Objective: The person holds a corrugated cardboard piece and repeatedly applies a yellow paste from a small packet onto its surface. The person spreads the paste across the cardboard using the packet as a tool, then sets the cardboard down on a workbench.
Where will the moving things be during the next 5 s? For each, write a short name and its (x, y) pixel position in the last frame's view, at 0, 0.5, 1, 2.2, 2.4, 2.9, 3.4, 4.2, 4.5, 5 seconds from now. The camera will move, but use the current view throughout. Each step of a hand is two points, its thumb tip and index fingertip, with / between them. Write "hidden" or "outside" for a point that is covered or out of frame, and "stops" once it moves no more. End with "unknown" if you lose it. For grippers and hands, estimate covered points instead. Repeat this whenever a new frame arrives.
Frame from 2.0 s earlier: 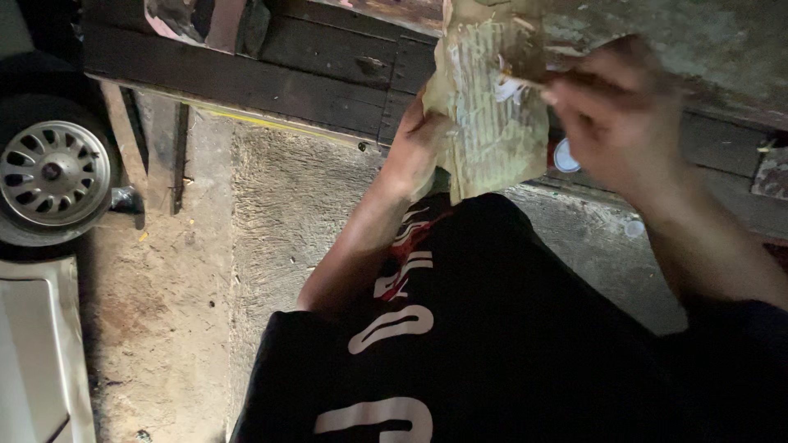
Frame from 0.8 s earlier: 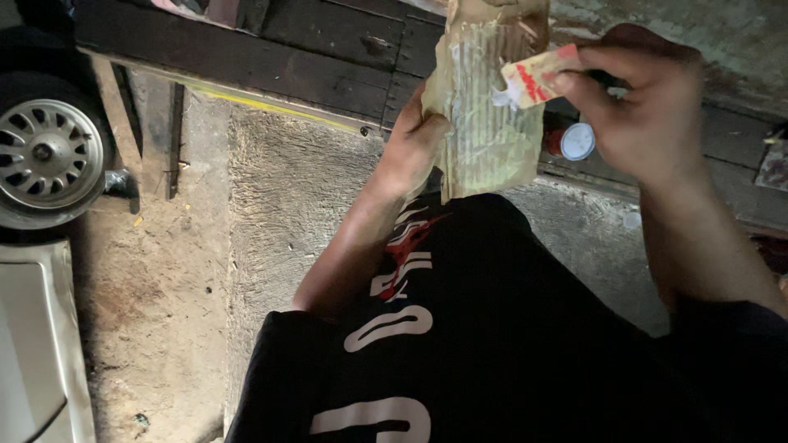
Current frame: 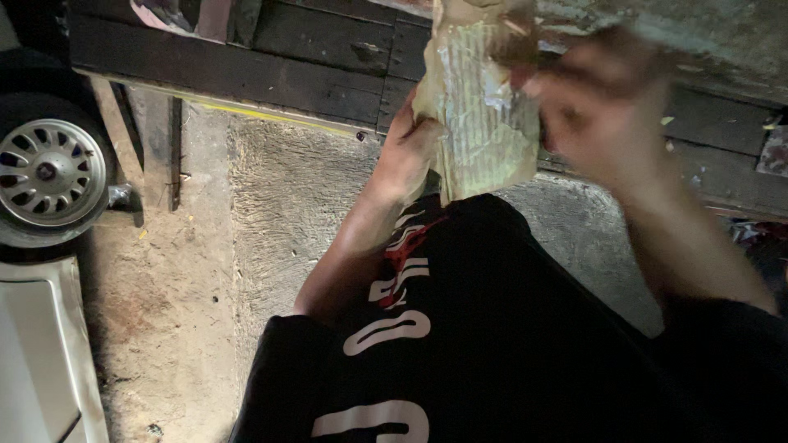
corrugated cardboard piece: (483, 89) (475, 85) (482, 84) (480, 99) (475, 104) (476, 103) (478, 103) (479, 103) (482, 104) (476, 98)
small red and cream spreader card: (522, 69) (499, 112) (516, 102) (506, 93) (527, 70) (510, 91) (514, 100) (504, 116) (506, 101) (509, 100)
left hand: (440, 133)/(450, 81) (440, 129)/(444, 81) (438, 137)/(444, 84) (436, 144)/(446, 96) (431, 145)/(437, 103) (439, 133)/(425, 90) (443, 134)/(441, 84) (445, 135)/(445, 89) (448, 137)/(446, 89) (445, 135)/(442, 82)
right hand: (540, 88)/(533, 88) (509, 122)/(512, 120) (514, 126)/(527, 114) (531, 86)/(534, 79) (547, 79)/(548, 72) (531, 104)/(525, 98) (535, 115)/(536, 102) (516, 122)/(518, 112) (526, 96)/(525, 87) (518, 117)/(525, 105)

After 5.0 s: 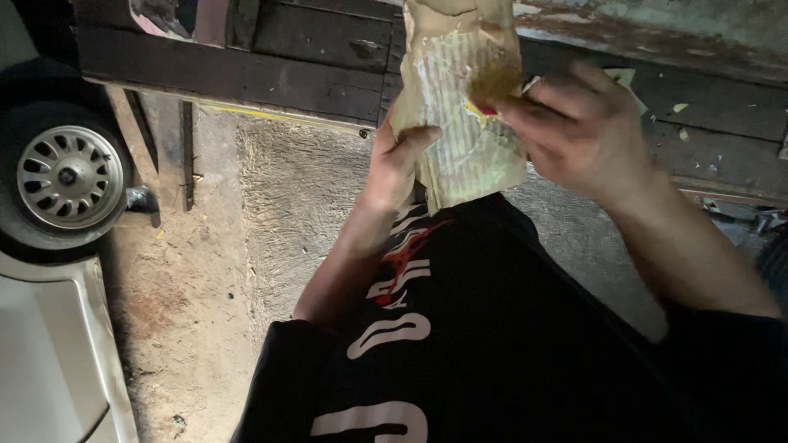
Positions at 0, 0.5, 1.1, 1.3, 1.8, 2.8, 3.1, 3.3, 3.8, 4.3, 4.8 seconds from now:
corrugated cardboard piece: (463, 96) (467, 94) (455, 84) (450, 83) (461, 86) (461, 90) (464, 90) (465, 89) (477, 85) (472, 88) (452, 84)
small red and cream spreader card: (491, 98) (505, 56) (546, 10) (532, 26) (487, 54) (485, 54) (493, 51) (489, 69) (525, 44) (512, 46) (485, 70)
left hand: (434, 135)/(427, 81) (433, 134)/(426, 90) (416, 129)/(423, 120) (417, 127)/(420, 107) (432, 128)/(425, 85) (447, 123)/(438, 82) (448, 126)/(439, 83) (449, 124)/(442, 82) (450, 127)/(442, 85) (443, 131)/(435, 84) (428, 128)/(424, 84)
right hand: (502, 116)/(507, 103) (527, 60)/(532, 45) (565, 21)/(567, 15) (549, 36)/(556, 27) (515, 63)/(532, 61) (498, 64)/(510, 68) (510, 64)/(513, 66) (492, 74)/(505, 85) (556, 35)/(550, 26) (535, 49)/(543, 40) (510, 81)/(510, 88)

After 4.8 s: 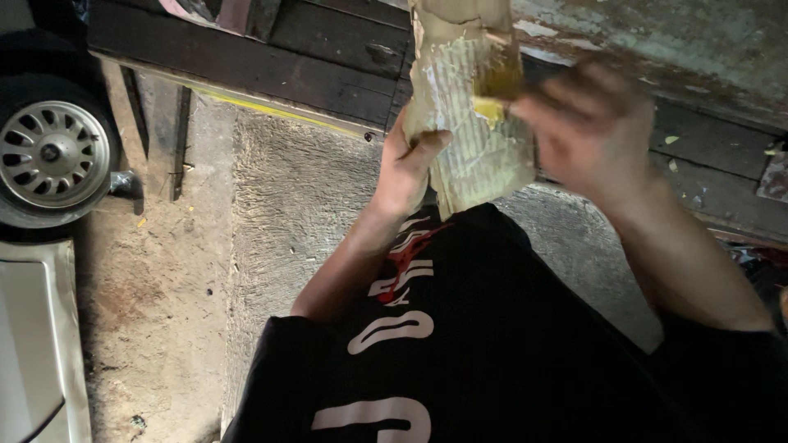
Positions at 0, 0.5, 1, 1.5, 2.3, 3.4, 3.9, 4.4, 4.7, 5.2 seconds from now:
corrugated cardboard piece: (470, 98) (486, 106) (500, 107) (496, 105) (489, 102) (489, 107) (486, 103) (508, 111) (508, 113) (508, 119)
small red and cream spreader card: (505, 89) (535, 75) (538, 85) (541, 83) (520, 78) (531, 82) (533, 102) (566, 74) (559, 101) (570, 99)
left hand: (442, 137)/(443, 94) (450, 145)/(450, 97) (460, 143)/(464, 96) (462, 136)/(466, 102) (460, 136)/(462, 102) (460, 141)/(459, 101) (459, 138)/(460, 101) (469, 147)/(474, 104) (470, 145)/(472, 103) (472, 148)/(482, 107)
right hand: (528, 102)/(527, 109) (564, 70)/(560, 70) (557, 72)/(565, 64) (567, 82)/(574, 79) (538, 96)/(543, 104) (552, 87)/(547, 89) (560, 107)/(561, 109) (584, 65)/(595, 56) (573, 92)/(581, 85) (586, 120)/(587, 126)

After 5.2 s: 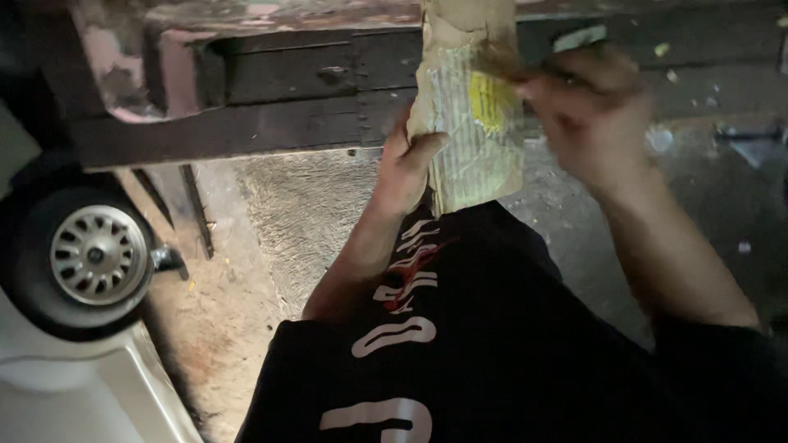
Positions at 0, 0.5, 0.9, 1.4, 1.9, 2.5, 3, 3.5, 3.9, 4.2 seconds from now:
corrugated cardboard piece: (468, 101) (476, 121) (460, 132) (457, 139) (462, 136) (451, 128) (455, 126) (455, 127) (472, 131) (475, 132)
small red and cream spreader card: (505, 71) (523, 112) (492, 131) (498, 145) (494, 141) (476, 152) (489, 136) (482, 136) (519, 81) (519, 83)
left hand: (443, 137)/(441, 97) (446, 153)/(446, 113) (429, 166)/(429, 126) (430, 169)/(435, 136) (430, 170)/(427, 131) (426, 164)/(422, 125) (427, 166)/(424, 127) (428, 165)/(424, 125) (432, 169)/(433, 129) (434, 165)/(443, 139)
right hand: (527, 86)/(528, 91) (543, 124)/(552, 122) (506, 139)/(502, 139) (526, 148)/(527, 143) (506, 134)/(510, 119) (475, 164)/(482, 158) (506, 149)/(501, 142) (493, 145)/(494, 142) (543, 77)/(549, 70) (538, 65)/(533, 62)

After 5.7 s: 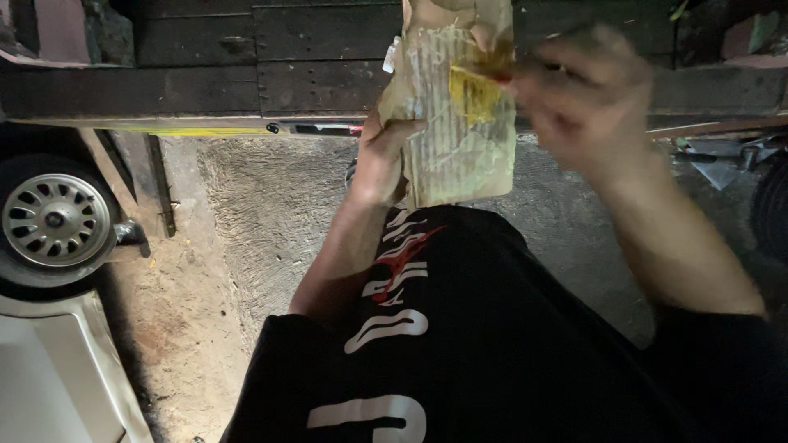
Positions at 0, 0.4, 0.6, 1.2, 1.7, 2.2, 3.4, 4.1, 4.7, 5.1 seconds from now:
corrugated cardboard piece: (458, 92) (449, 94) (456, 94) (465, 97) (495, 93) (485, 83) (493, 95) (521, 88) (504, 85) (508, 86)
small red and cream spreader card: (490, 75) (487, 90) (511, 64) (527, 50) (528, 92) (544, 50) (546, 107) (545, 106) (599, 99) (668, 65)
left hand: (416, 126)/(425, 103) (417, 131)/(421, 86) (423, 132)/(425, 86) (430, 132)/(431, 94) (453, 124)/(467, 83) (434, 109)/(447, 73) (430, 110)/(447, 88) (476, 115)/(483, 93) (458, 130)/(465, 80) (451, 136)/(452, 74)
right hand: (509, 79)/(509, 70) (511, 102)/(512, 102) (535, 68)/(542, 67) (547, 50)/(559, 42) (539, 76)/(545, 59) (571, 47)/(581, 40) (555, 133)/(566, 125) (564, 126)/(561, 113) (609, 112)/(618, 102) (728, 83)/(728, 45)

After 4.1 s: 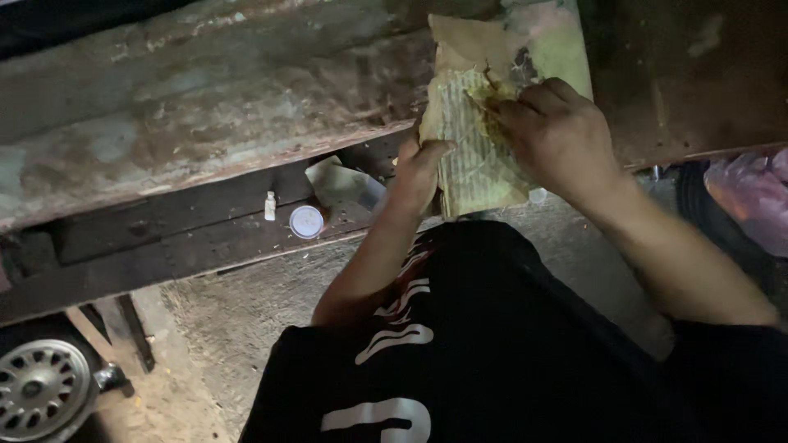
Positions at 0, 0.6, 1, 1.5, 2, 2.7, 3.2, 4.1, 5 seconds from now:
corrugated cardboard piece: (478, 118) (462, 111) (465, 109) (461, 112) (462, 113) (455, 121) (445, 120) (434, 111) (426, 109)
small red and cream spreader card: (490, 108) (526, 98) (551, 58) (524, 5) (494, 45) (464, 78) (453, 94) (448, 81) (437, 80)
left hand: (449, 143)/(451, 128) (436, 149)/(434, 114) (431, 152)/(423, 109) (428, 156)/(423, 112) (430, 159)/(427, 125) (427, 158)/(424, 124) (416, 159)/(413, 126) (410, 153)/(402, 117) (408, 149)/(399, 115)
right hand: (507, 120)/(502, 110) (535, 106)/(539, 98) (587, 60)/(579, 40) (557, 9)/outside (510, 40)/(514, 30) (469, 65)/(465, 53) (452, 86)/(459, 78) (459, 70)/(460, 59) (459, 89)/(463, 83)

